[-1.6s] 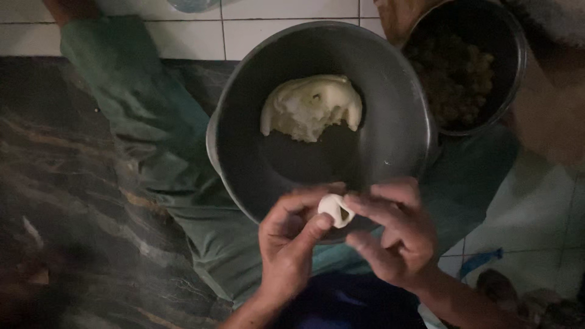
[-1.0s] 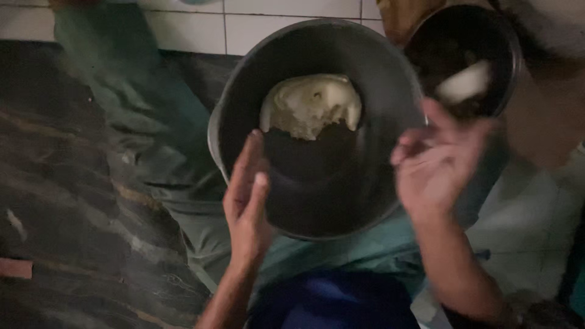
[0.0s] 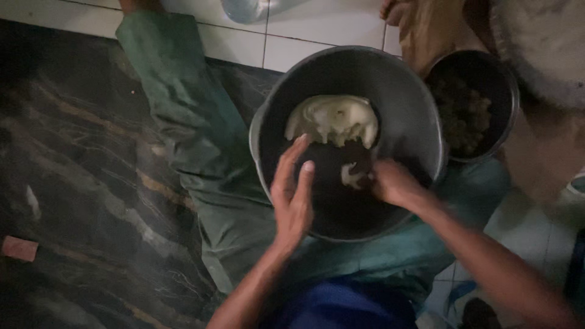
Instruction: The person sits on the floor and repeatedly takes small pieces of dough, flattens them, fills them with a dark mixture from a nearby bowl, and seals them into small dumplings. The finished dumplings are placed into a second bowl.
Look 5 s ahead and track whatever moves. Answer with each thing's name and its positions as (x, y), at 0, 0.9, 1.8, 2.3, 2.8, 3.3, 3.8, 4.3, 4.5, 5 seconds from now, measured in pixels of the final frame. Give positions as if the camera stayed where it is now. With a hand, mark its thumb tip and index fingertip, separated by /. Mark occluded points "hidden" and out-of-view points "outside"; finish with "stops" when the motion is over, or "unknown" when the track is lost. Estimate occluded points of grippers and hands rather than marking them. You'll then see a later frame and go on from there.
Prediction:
small white dough piece: (352, 175) (341, 190) (351, 188) (355, 180) (359, 171) (334, 182) (347, 178) (392, 169) (372, 189) (359, 220)
left hand: (312, 167)/(306, 143) (337, 184)/(342, 150) (314, 173)/(327, 178) (302, 189)/(320, 175) (330, 162)/(344, 145) (341, 188)/(342, 177) (358, 181)/(357, 170) (392, 185)/(391, 155) (375, 217)/(357, 178) (350, 232)/(356, 221)
right hand: (364, 180)/(357, 172) (350, 191)/(347, 150) (344, 194)/(346, 182) (335, 204)/(330, 163) (353, 187)/(357, 175) (462, 88)/(468, 72) (469, 115)/(476, 106) (398, 180)/(391, 168) (381, 203)/(387, 180) (363, 239)/(377, 216)

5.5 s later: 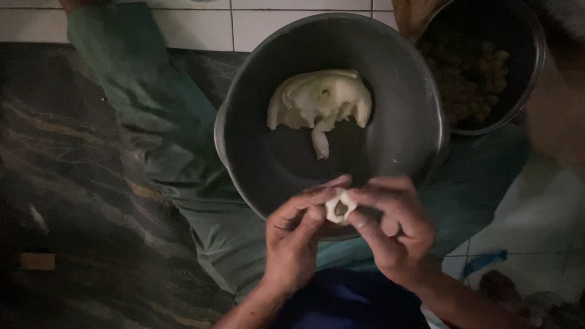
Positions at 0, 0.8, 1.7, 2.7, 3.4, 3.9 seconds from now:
small white dough piece: (339, 207) (358, 146) hidden hidden hidden hidden
small white dough piece: (320, 143) (320, 143) (300, 165) hidden (302, 160) (288, 155)
left hand: (320, 213)/(331, 187) (274, 185)/(280, 149) (292, 175)/(287, 151) (322, 203)/(313, 160) (296, 167)/(301, 147) (274, 159)/(286, 144)
right hand: (348, 223)/(353, 195) (375, 148)/(358, 129) (315, 177)/(311, 158) (331, 238)/(322, 176) (324, 142)/(322, 128) (307, 118)/(303, 108)

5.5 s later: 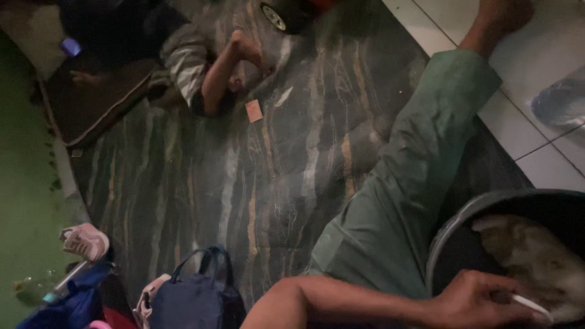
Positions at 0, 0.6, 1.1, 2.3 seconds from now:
small white dough piece: (530, 306) (483, 283) (499, 322) (509, 298)
left hand: (520, 315)/(524, 306) (488, 295)/(512, 278) outside/(510, 309) (493, 295)/(498, 291)
right hand: (536, 299)/(547, 292) (484, 305)/(475, 291) outside (504, 313)/(521, 307)

